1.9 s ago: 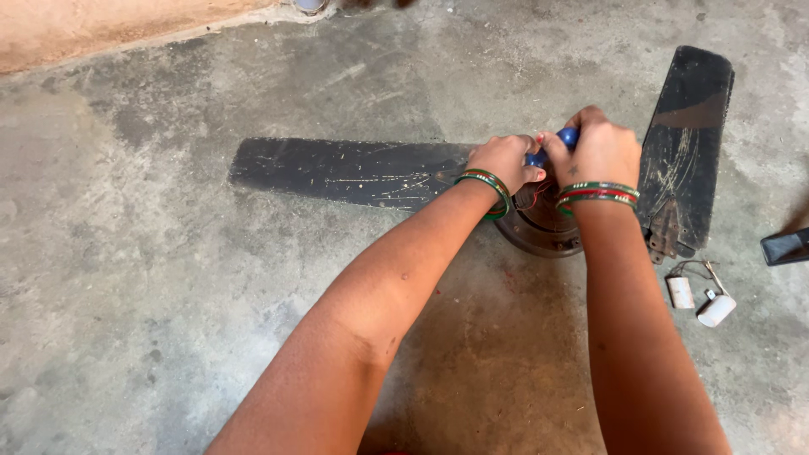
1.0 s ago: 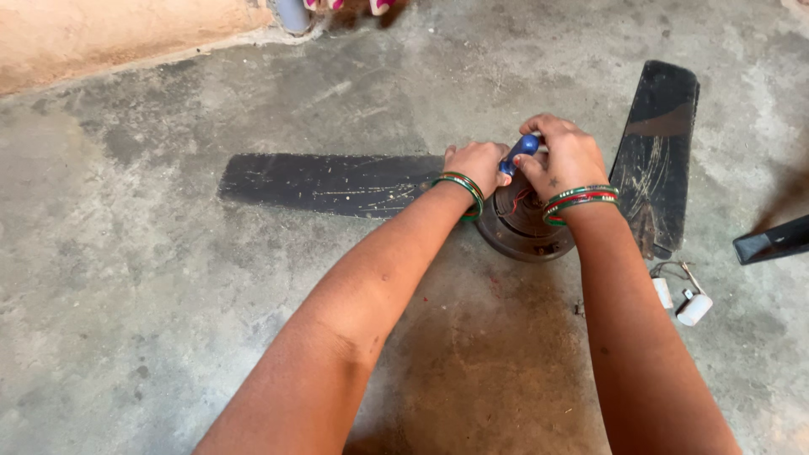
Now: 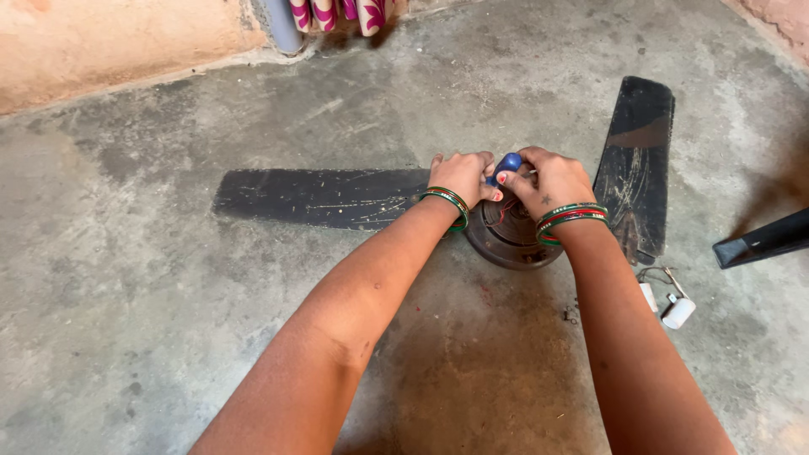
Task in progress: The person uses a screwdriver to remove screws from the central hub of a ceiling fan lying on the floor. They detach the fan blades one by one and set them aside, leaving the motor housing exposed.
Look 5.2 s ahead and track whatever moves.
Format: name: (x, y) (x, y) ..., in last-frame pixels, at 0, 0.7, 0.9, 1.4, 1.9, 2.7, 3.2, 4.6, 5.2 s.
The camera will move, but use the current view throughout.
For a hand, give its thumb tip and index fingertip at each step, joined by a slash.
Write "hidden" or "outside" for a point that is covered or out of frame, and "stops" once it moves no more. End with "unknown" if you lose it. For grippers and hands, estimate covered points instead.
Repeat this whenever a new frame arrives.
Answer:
blue-handled screwdriver: (501, 172) (501, 185) (500, 192) (503, 190) (506, 189) (589, 266) (525, 285) stops
left hand: (499, 198)/(487, 177) (490, 194)/(495, 183) (493, 200)/(491, 186) (480, 197)/(491, 195) (485, 200)/(490, 193) (557, 286)/(564, 269) (519, 277)/(523, 272) (471, 222)/(472, 204) (465, 227)/(475, 204)
right hand: (503, 178)/(517, 162) (512, 186)/(506, 168) (504, 181)/(520, 177) (525, 192)/(511, 171) (512, 172)/(528, 171) (627, 247)/(617, 250) (596, 254)/(593, 253) (478, 198)/(478, 195) (493, 206)/(491, 202)

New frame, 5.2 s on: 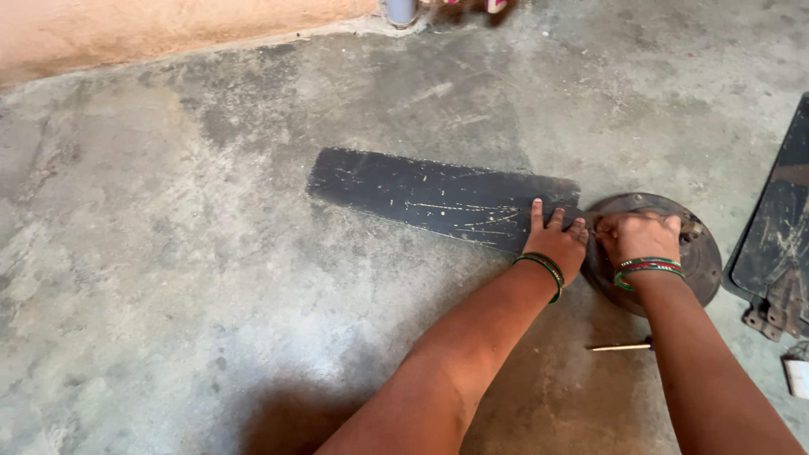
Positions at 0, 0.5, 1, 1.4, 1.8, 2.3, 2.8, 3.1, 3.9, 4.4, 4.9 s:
scratched black fan blade: (449, 198) (449, 198) (449, 198) (449, 198) (449, 198) (449, 198) (449, 198) (440, 198) (583, 70) outside outside
left hand: (568, 255)/(582, 229) (573, 249)/(584, 226) (682, 276)/(729, 245) (698, 355)/(736, 331) (611, 363)/(648, 340) (618, 364)/(645, 341) (558, 270)/(566, 240) (508, 225)/(484, 219) (572, 157)/(554, 120) (739, 194)/(737, 145) (764, 331)/outside
right hand: (603, 235)/(601, 229) (609, 231)/(613, 225) (716, 265)/(724, 259) (734, 335)/(742, 328) (687, 354)/(685, 346) (693, 345)/(689, 335) (610, 276)/(605, 260) (568, 260)/(567, 230) (659, 198)/(689, 176) (795, 274)/(798, 264) outside

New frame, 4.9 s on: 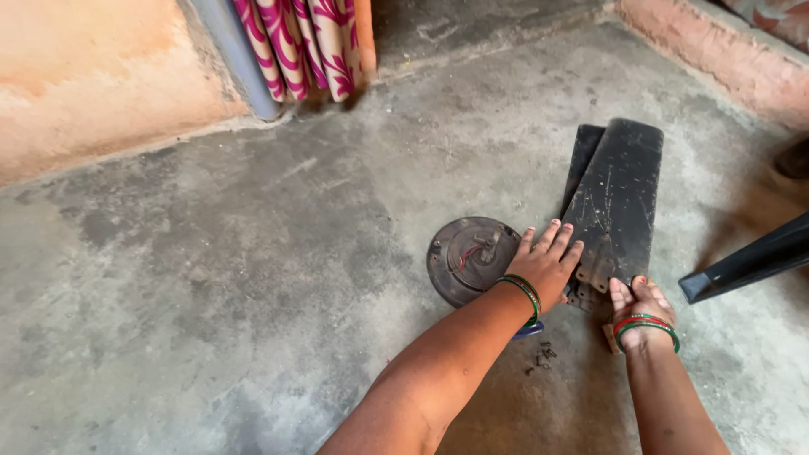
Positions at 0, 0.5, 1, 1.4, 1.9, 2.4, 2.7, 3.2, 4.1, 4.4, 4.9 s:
scratched black fan blade: (618, 202) (609, 212) (554, 225) stops
round fan motor housing: (473, 260) (473, 260) (473, 260) (454, 248) (432, 252) (423, 255) (414, 258) (408, 261) (445, 254) (387, 252) (360, 253)
left hand: (565, 297)/(579, 241) (551, 287)/(569, 261) (457, 285)/(430, 230) (445, 307)/(437, 251) (446, 318)/(451, 265) (437, 300)/(454, 264) (427, 304)/(444, 266) (440, 317)/(446, 260) (432, 329)/(430, 270) (456, 290)/(413, 220) (472, 228)/(446, 189)
right hand: (638, 280)/(642, 281) (624, 284)/(643, 281) (541, 271)/(559, 256) (498, 270)/(531, 240) (490, 248)/(509, 229) (491, 238)/(501, 228) (477, 249)/(479, 239) (488, 239)/(488, 240) (522, 241)/(536, 251) (489, 231)/(517, 237) (457, 245)/(468, 214)

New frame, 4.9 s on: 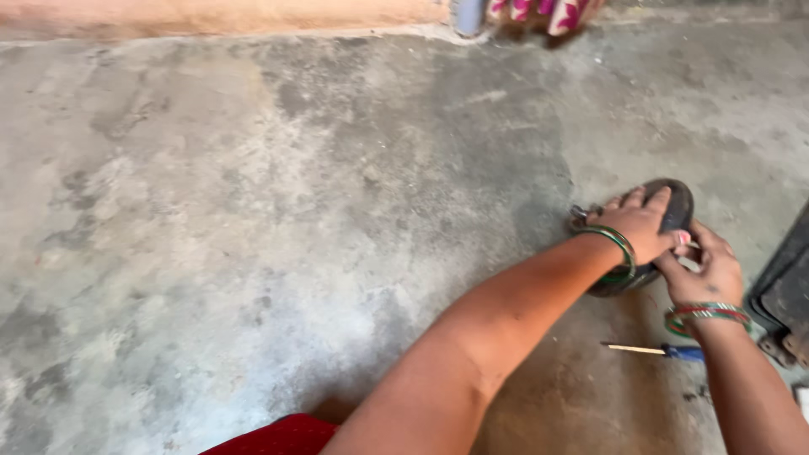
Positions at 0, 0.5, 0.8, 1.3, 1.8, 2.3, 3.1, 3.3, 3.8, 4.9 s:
round fan motor housing: (638, 238) (605, 212) (591, 207) (574, 189) (572, 191) (569, 195) (570, 194) (575, 196) (608, 214) (602, 229)
left hand: (693, 240)/(668, 183) (617, 198)/(615, 153) (581, 195)/(580, 154) (582, 190)/(582, 151) (581, 192)/(580, 152) (599, 177)/(588, 152) (576, 207)/(583, 154) (575, 207)/(580, 153) (630, 210)/(651, 174) (637, 208)/(632, 174)
right hand: (659, 250)/(687, 221) (639, 274)/(649, 255) (616, 264)/(620, 250) (559, 254)/(600, 216) (612, 222)/(652, 219) (599, 178)/(618, 169) (613, 199)/(638, 175) (647, 199)/(664, 204) (674, 197)/(699, 199) (630, 285)/(675, 283)

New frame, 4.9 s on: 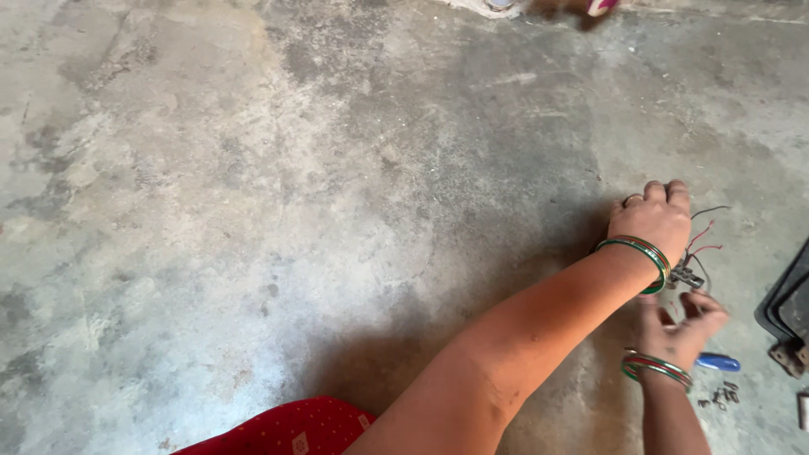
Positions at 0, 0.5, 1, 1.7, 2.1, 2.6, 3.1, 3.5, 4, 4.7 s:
round fan motor housing: (650, 250) (618, 226) (605, 224) (619, 256) (623, 269) (605, 274) (608, 275) (611, 274) (572, 223) (556, 217)
left hand: (672, 223)/(671, 185) (626, 190)/(632, 158) (628, 181)/(626, 166) (623, 216)/(605, 193) (611, 226)/(598, 208) (581, 232)/(558, 210) (565, 272)/(555, 239) (563, 256)/(545, 213) (547, 178)/(522, 153) (610, 344)/(651, 325)
right hand: (647, 299)/(693, 300) (604, 264)/(645, 242) (580, 280)/(651, 252) (632, 309)/(652, 292) (643, 321)/(677, 305) (635, 339)/(636, 331) (640, 322)/(632, 321) (642, 330)/(638, 324) (571, 298)/(580, 273) (629, 367)/(654, 355)

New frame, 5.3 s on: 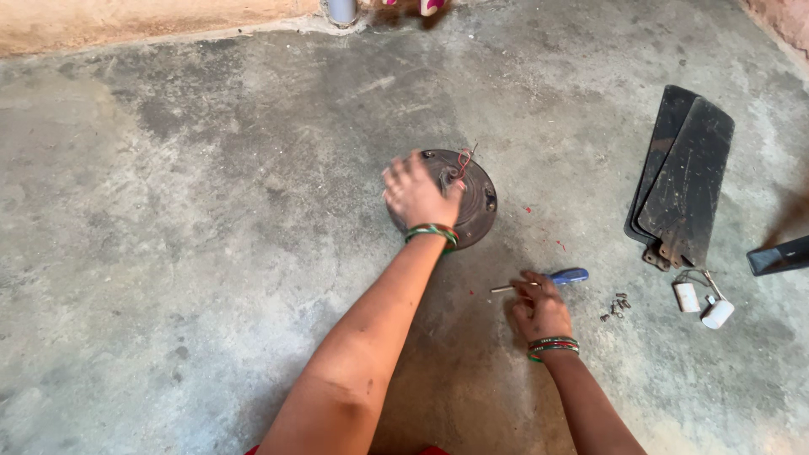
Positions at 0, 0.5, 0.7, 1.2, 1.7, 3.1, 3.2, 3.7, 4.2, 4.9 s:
blue-handled screwdriver: (547, 281) (549, 271) (549, 271) (549, 271) (549, 271) (549, 271) (549, 271) (548, 285) (642, 257) (642, 241)
round fan motor housing: (449, 198) (452, 209) (453, 211) (503, 211) (516, 210) (549, 215) (543, 220) (548, 212) (535, 209) (552, 216)
left hand: (464, 190)/(417, 151) (434, 167)/(396, 178) (446, 183)/(399, 178) (489, 186)/(469, 156) (508, 184)/(495, 163) (576, 212)/(590, 183) (579, 208)/(591, 184) (574, 179)/(581, 164) (557, 166)/(559, 143) (572, 172)/(566, 142)
right hand: (519, 304)/(515, 281) (492, 227)/(484, 228) (492, 220)/(487, 223) (550, 227)/(543, 220) (576, 238)/(553, 219) (565, 256)/(563, 243) (567, 263)/(570, 245) (539, 304)/(541, 284) (635, 284)/(636, 272) (633, 266)/(643, 264)

